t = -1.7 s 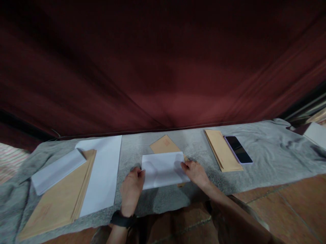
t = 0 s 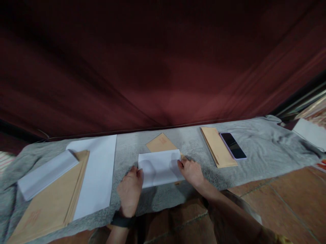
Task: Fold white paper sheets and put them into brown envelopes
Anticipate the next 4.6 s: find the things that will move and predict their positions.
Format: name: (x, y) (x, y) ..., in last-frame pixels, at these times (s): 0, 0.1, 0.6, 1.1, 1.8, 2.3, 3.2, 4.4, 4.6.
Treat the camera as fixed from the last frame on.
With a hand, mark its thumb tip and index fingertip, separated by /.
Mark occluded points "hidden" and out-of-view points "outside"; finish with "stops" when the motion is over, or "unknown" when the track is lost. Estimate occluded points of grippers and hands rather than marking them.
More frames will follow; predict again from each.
left hand: (140, 172)/(137, 173) (140, 172)/(137, 173) (140, 172)/(136, 171) (140, 172)/(138, 173) (160, 173)/(162, 159) (158, 172)/(153, 160) (160, 181)/(159, 166) (150, 181)/(162, 167) (150, 178)/(159, 165)
right hand: (180, 162)/(182, 165) (180, 162)/(183, 161) (178, 165)/(170, 159) (162, 169)/(168, 157) (165, 172)/(168, 158) (163, 173)/(168, 158) (176, 175)/(177, 160) (178, 175)/(170, 172) (178, 185)/(168, 183)

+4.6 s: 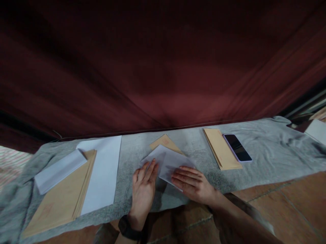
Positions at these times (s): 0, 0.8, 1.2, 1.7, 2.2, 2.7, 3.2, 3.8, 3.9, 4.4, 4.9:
folded white paper sheet: (167, 167) (169, 179) (169, 179) (165, 171) (164, 168) stops
left hand: (152, 178)/(161, 166) (153, 191)/(169, 179) (152, 192)/(159, 187) (155, 186)/(156, 184) (153, 181)/(155, 184) (153, 180)/(152, 186) (150, 179)/(151, 185) stops
right hand: (179, 185)/(169, 183) (186, 177)/(175, 172) (182, 179)/(175, 178) (178, 170)/(178, 173) (179, 167)/(181, 172) (179, 164)/(179, 167) stops

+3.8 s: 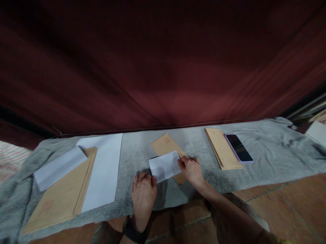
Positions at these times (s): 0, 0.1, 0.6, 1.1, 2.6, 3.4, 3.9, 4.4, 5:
left hand: (152, 178)/(152, 184) (152, 177)/(152, 184) (152, 177)/(151, 182) (152, 177)/(151, 182) (153, 180)/(157, 165) (162, 176)/(159, 164) (162, 177)/(158, 163) (161, 177)/(157, 164) (161, 178)/(156, 166)

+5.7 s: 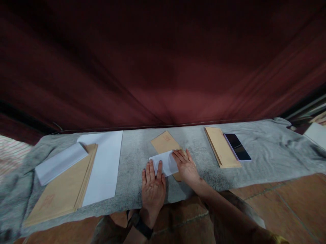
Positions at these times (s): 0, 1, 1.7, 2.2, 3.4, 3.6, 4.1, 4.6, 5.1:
left hand: (160, 176)/(160, 162) (156, 185)/(150, 171) (157, 177)/(154, 183) (155, 179)/(155, 182) (162, 172)/(154, 160) (163, 174)/(154, 160) (160, 179)/(164, 170) (150, 164)/(151, 164) (154, 160)/(156, 163)
right hand: (179, 163)/(172, 154) (162, 168)/(162, 155) (162, 167)/(162, 155) (162, 167)/(162, 155) (173, 166)/(171, 155) (173, 166)/(171, 155) (167, 179)/(164, 164) (177, 161)/(175, 164) (177, 159)/(176, 163)

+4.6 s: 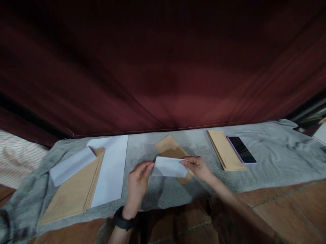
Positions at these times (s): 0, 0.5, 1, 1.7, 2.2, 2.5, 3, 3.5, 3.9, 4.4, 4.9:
folded white paper sheet: (170, 167) (172, 170) (178, 165) (197, 154) (187, 166) (187, 168) (196, 169) (204, 169) (206, 174) (213, 185) (213, 182)
small brown envelope: (173, 152) (173, 152) (173, 152) (173, 152) (173, 152) (173, 152) (175, 159) stops
left hand: (155, 166)/(156, 167) (159, 162)/(160, 165) (163, 160)/(163, 158) (187, 175)/(184, 165) (175, 168)/(173, 169) (172, 166)/(174, 169) (185, 182)/(179, 164) (186, 182)/(180, 166) (184, 180)/(180, 168) (184, 180)/(181, 172) (184, 179)/(182, 173)
right hand: (181, 163)/(178, 167) (180, 162)/(180, 165) (186, 163)/(182, 162) (206, 160)/(197, 156) (201, 164)/(197, 152) (198, 167)/(192, 165) unknown

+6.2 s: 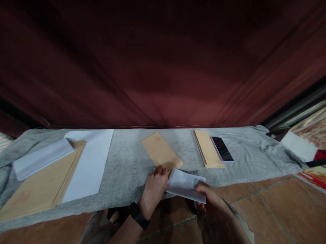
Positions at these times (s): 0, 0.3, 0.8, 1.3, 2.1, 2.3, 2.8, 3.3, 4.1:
folded white paper sheet: (186, 185) (187, 179) (187, 180) (186, 182) (196, 164) (178, 160) (160, 168) (153, 164) (166, 161)
small brown envelope: (161, 152) (162, 151) (163, 151) (166, 151) (148, 150) stops
left hand: (164, 177)/(166, 174) (162, 178)/(167, 175) (163, 177)/(166, 176) (161, 166)/(164, 164) (148, 160)/(149, 154) (144, 154)/(147, 154) (141, 154)/(144, 152) (143, 155)/(146, 155) (152, 160)/(155, 158)
right hand: (195, 189)/(196, 196) (196, 182)/(196, 189) (195, 182)/(194, 184) (192, 189)/(191, 187) (204, 170)/(203, 173) (182, 166)/(182, 164) (170, 160)/(169, 159) (166, 167)/(162, 167) (179, 158)/(176, 157)

